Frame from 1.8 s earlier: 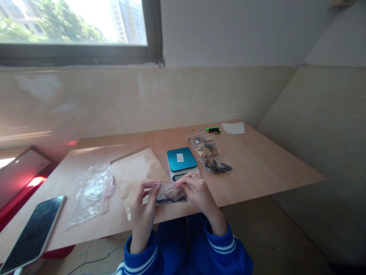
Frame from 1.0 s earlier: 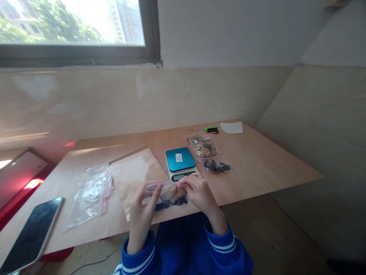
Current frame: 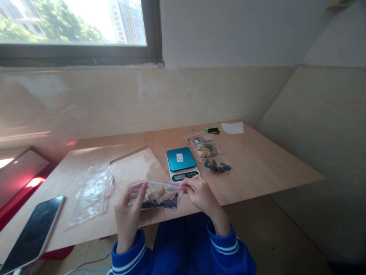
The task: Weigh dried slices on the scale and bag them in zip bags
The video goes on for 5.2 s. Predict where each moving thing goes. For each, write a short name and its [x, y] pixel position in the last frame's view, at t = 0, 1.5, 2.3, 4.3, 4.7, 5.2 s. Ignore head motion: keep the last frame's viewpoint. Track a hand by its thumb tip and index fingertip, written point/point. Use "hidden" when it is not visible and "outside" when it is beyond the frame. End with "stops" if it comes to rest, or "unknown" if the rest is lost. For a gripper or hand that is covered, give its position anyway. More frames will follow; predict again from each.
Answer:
clear zip bag of dried slices: [159, 196] [201, 167] [220, 166] [217, 162] stops
brown kraft paper pouch: [137, 172] [137, 172] [141, 175] [141, 175] [144, 173] [145, 173]
left hand: [147, 186]/[145, 185] [148, 185]/[149, 182] [143, 202]/[146, 186] [146, 195]/[151, 199] [146, 189]/[145, 185] [145, 188]/[143, 187]
right hand: [182, 186]/[178, 190] [214, 163]/[212, 163] [218, 173]/[223, 172] unknown

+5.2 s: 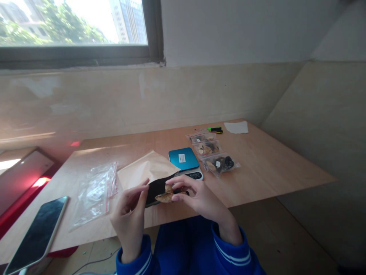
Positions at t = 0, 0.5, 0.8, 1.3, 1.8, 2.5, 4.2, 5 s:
bunch of dried slices: [166, 194] [186, 154] [181, 159] [181, 160] stops
left hand: [147, 190]/[145, 189] [143, 193]/[143, 191] [143, 195]/[144, 194] [145, 195]/[145, 194] [145, 195]/[146, 195] [149, 193]/[151, 195] [152, 195]/[154, 197] [146, 194]/[146, 195]
right hand: [170, 198]/[166, 184] [190, 156]/[190, 150] [181, 159]/[180, 151] [187, 159]/[185, 154] [190, 158]/[185, 155] [184, 160]/[180, 158] [146, 190]/[141, 188] [160, 201]/[152, 203]

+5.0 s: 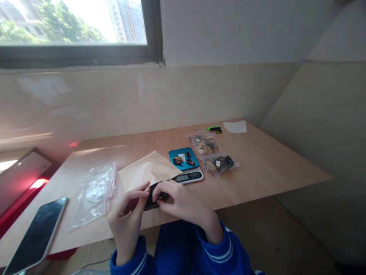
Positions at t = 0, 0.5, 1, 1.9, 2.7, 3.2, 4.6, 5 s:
clear zip bag of dried slices: [220, 163] [220, 163] [220, 163] [220, 163] [229, 163] [229, 166] stops
bunch of dried slices: [163, 196] [187, 154] [181, 154] stops
left hand: [146, 194]/[147, 195] [145, 195]/[146, 196] [144, 196]/[145, 198] [148, 194]/[149, 195] [145, 196]/[146, 197] [145, 196]/[145, 197] [149, 197]/[150, 211] [150, 198]/[150, 208]
right hand: [160, 200]/[153, 203] [188, 154]/[186, 148] [180, 151]/[178, 151] [196, 155]/[192, 156] [204, 166]/[197, 159] [202, 158]/[199, 157] unknown

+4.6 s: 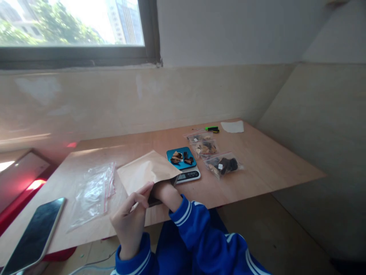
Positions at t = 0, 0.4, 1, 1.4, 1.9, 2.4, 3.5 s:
bunch of dried slices: hidden hidden [158, 191] [183, 175] [182, 161] stops
left hand: [146, 195]/[146, 209] [147, 196]/[146, 206] [146, 194]/[145, 202] [138, 195]/[135, 204] [136, 196]/[134, 204] [138, 194]/[136, 201] [141, 193]/[142, 192]

